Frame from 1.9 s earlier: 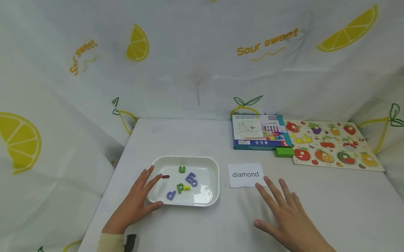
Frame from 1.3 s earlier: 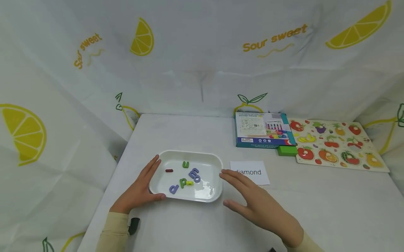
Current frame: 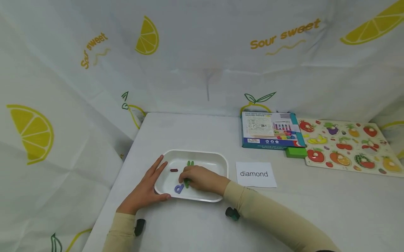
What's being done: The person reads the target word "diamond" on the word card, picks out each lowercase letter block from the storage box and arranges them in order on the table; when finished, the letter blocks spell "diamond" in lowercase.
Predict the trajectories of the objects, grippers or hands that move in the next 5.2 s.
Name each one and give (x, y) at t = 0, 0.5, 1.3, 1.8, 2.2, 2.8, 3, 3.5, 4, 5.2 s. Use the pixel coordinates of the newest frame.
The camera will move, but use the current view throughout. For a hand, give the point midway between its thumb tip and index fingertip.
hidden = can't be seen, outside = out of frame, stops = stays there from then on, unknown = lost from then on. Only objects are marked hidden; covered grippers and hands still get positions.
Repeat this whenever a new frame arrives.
green letter d: (187, 183) (187, 182) (250, 176) (244, 193) (238, 197) stops
right hand: (189, 183) (188, 185) (254, 176) (249, 194) (243, 196) (242, 199) (242, 199) (238, 178) (199, 171) (176, 172)

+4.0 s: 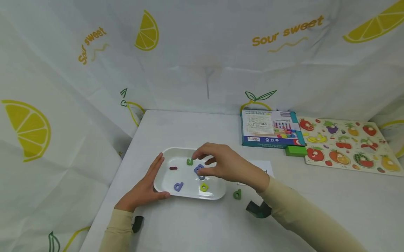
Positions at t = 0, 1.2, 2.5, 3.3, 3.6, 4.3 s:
dark red letter i: (173, 168) (172, 168) (237, 154) (245, 194) stops
right hand: (199, 169) (176, 170) (238, 148) (249, 190) (249, 193) (247, 181)

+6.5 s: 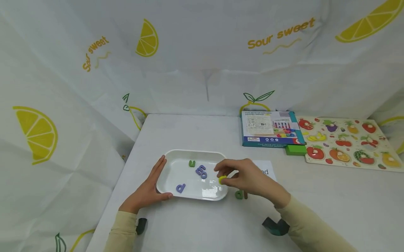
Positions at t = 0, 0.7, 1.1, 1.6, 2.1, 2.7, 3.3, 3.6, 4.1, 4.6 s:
yellow letter a: (222, 179) (256, 195) (254, 195) stops
purple letter m: (201, 170) (201, 170) (201, 170) (201, 170) (201, 170) (201, 170) (201, 170) (203, 171) (224, 158) (269, 184)
right hand: (223, 179) (257, 193) (257, 194) (254, 192) (225, 177) (203, 173) (202, 176) (203, 176) (227, 157) (272, 183)

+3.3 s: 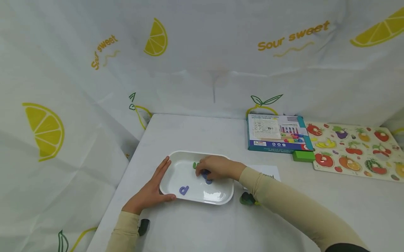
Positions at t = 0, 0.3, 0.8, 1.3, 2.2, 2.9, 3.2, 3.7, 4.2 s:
purple letter m: (205, 173) (207, 174) (230, 162) (275, 190) (269, 201) stops
right hand: (206, 178) (207, 179) (233, 162) (278, 190) (270, 203) (263, 196) (240, 188) (219, 181) (210, 188)

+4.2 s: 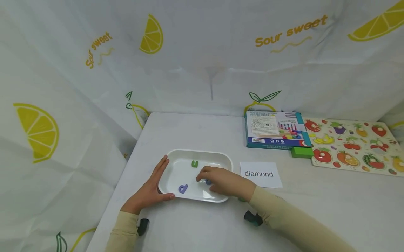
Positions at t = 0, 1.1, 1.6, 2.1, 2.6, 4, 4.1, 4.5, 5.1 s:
purple letter o: (208, 181) (239, 171) (284, 193) (278, 199) (280, 201) hidden hidden hidden (280, 201)
green letter n: (194, 164) (194, 164) (194, 164) (194, 164) (194, 164) (194, 164) (194, 167) (196, 170) (243, 162)
right hand: (209, 186) (242, 170) (288, 191) (283, 196) (283, 195) (198, 170) (198, 171) (197, 175) (246, 159)

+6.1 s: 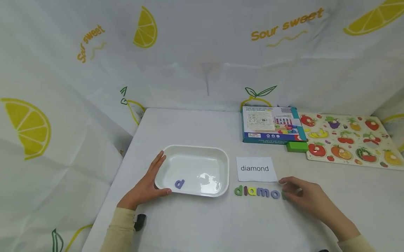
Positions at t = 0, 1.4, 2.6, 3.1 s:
purple letter d: (179, 183) (179, 183) (181, 184) (187, 168)
right hand: (287, 190) (199, 177) (182, 189) (185, 173)

